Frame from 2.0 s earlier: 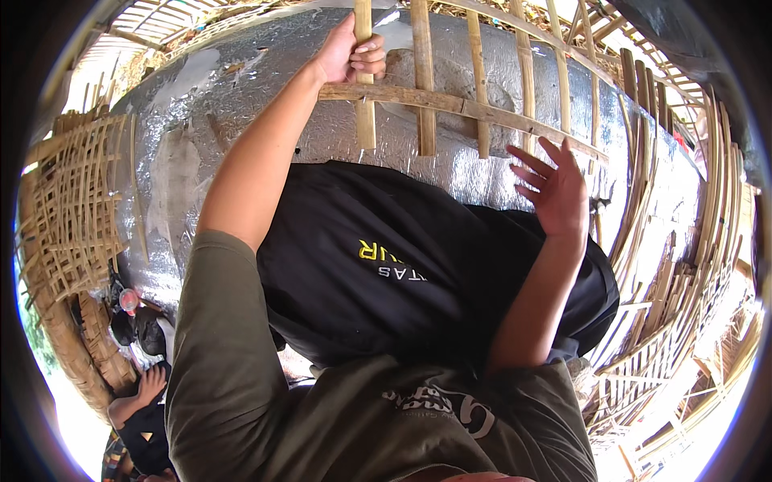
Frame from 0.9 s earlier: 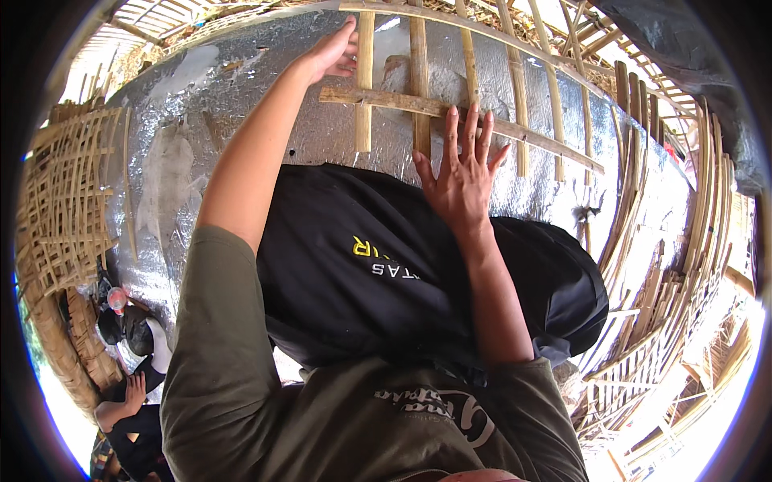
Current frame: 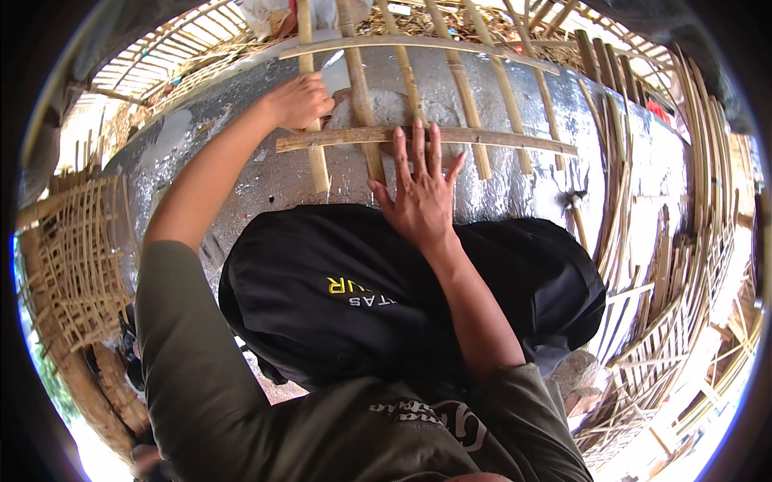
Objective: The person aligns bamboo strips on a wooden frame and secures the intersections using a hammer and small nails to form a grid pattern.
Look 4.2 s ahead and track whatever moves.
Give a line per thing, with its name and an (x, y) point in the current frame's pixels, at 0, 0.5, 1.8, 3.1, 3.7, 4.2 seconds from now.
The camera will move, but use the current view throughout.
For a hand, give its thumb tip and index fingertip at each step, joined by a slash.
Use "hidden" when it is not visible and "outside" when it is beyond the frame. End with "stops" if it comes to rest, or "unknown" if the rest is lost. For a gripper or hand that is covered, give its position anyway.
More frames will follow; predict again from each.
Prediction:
bamboo lattice frame: (425, 46) (415, 42) (411, 46) (382, 64) (385, 71) (378, 50)
left hand: (316, 111)/(312, 108) (305, 106)/(309, 104) (357, 66)/(342, 58) (315, 83)/(315, 65) (316, 89)/(317, 83) (306, 70)/(307, 59)

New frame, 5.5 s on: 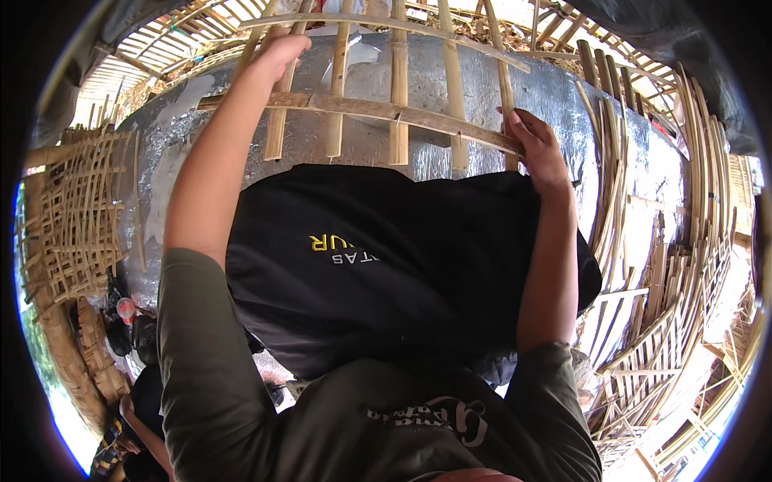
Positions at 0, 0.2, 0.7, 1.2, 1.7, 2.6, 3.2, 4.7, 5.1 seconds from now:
bamboo lattice frame: (376, 27) (401, 15) (331, 47) (332, 66) (324, 76) (334, 74) (331, 73) (320, 75) (324, 75)
hammer with wooden handle: (573, 218) (573, 218) (573, 218) (573, 218) (573, 218) (573, 218) (573, 218) (586, 204) (560, 147)
left hand: (308, 45)/(305, 45) (330, 30)/(330, 28) (255, 74)/(256, 70) (274, 81)/(274, 81) (278, 82)/(271, 86) (440, 131)/(375, 90) (446, 131)/(420, 79) (452, 125)/(432, 81) (449, 125)/(429, 81)
right hand: (510, 117)/(501, 118) (531, 108)/(523, 111) (453, 150)/(456, 147) (420, 166)/(432, 160) (416, 172)/(428, 164) (417, 172)/(429, 168) (420, 175)/(428, 175) (589, 221)/(600, 214) (570, 157)/(569, 147)

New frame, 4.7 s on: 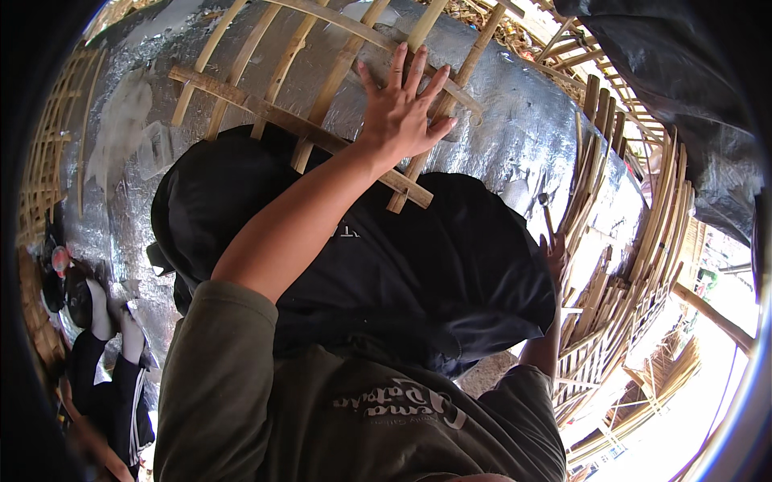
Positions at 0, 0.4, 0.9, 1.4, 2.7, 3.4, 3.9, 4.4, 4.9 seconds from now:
hammer with wooden handle: (549, 225) (551, 174) (520, 140) (512, 132) (508, 132) (511, 140) (510, 132) (506, 133) (509, 149)
right hand: (547, 242)/(559, 237) (557, 187)/(558, 177) (521, 143)/(528, 134) (514, 135)/(522, 124) (512, 135)/(517, 124) (519, 139)/(519, 127) (522, 139)/(521, 128) (515, 139)/(519, 131) (511, 149)/(518, 138)

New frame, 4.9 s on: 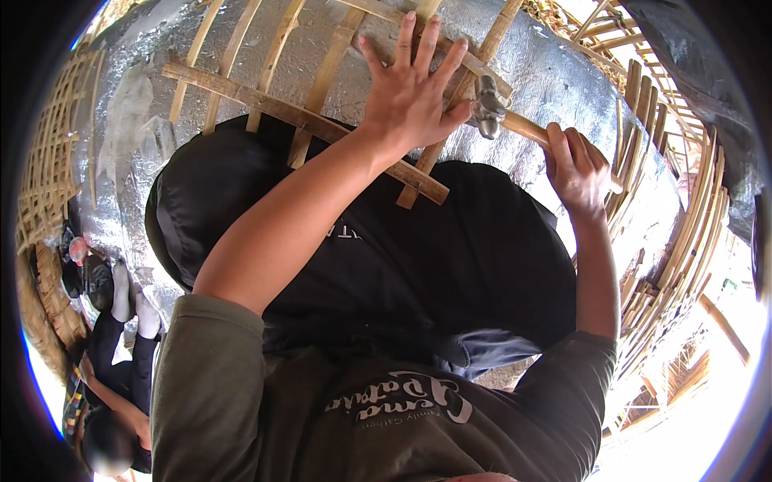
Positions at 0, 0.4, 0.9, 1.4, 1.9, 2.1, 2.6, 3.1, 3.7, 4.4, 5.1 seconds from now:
bamboo lattice frame: (328, 10) (330, 3) outside outside outside outside outside (334, 1) (331, 9) outside outside
hammer with wooden handle: (539, 135) (530, 140) (535, 136) (539, 139) (534, 128) (538, 127) (530, 118) (534, 130) (547, 119) (535, 131) (535, 103)
right hand: (541, 137)/(550, 125) (540, 141)/(545, 130) (544, 137)/(548, 126) (547, 138)/(550, 124) (537, 132)/(546, 120) (542, 128)/(552, 120) (536, 127)/(545, 125) (538, 128)/(548, 126) (551, 127)/(558, 120) (540, 123)/(550, 124) (544, 115)/(554, 120)

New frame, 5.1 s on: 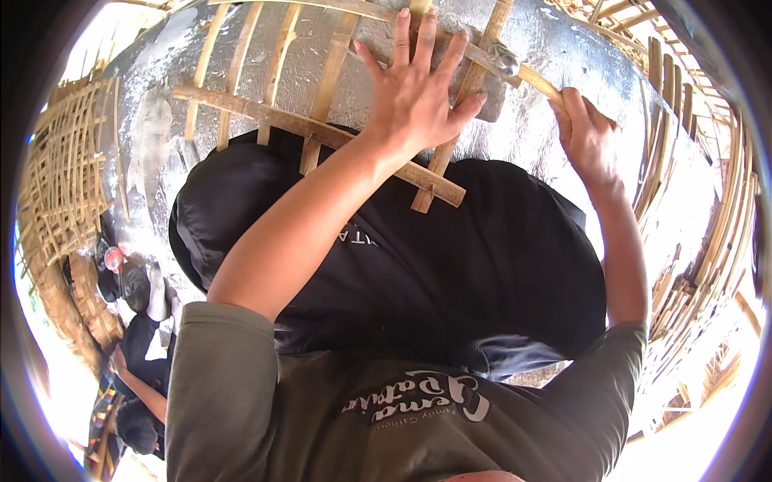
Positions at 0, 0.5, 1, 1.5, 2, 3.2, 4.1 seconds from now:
bamboo lattice frame: (323, 7) (326, 11) (331, 6) (326, 19) (325, 15) (323, 34) (326, 30)
hammer with wooden handle: (550, 92) (562, 89) (561, 87) (588, 80) (553, 76) (579, 66) (571, 71)
right hand: (561, 104)/(573, 108) (570, 105)/(576, 102) (574, 105)/(582, 96) (583, 96)/(585, 98) (563, 100)/(569, 94) (565, 84)/(572, 88) (574, 90)/(580, 94)

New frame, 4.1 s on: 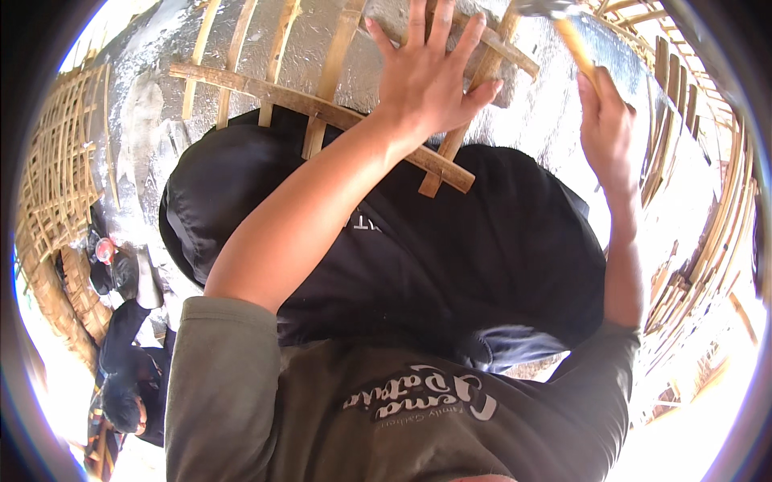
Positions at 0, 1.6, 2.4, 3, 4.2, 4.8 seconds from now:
bamboo lattice frame: (326, 7) (325, 16) (323, 21) (324, 13) outside outside
hammer with wooden handle: (583, 60) (568, 68) (582, 62) (568, 72) (570, 61) (578, 63)

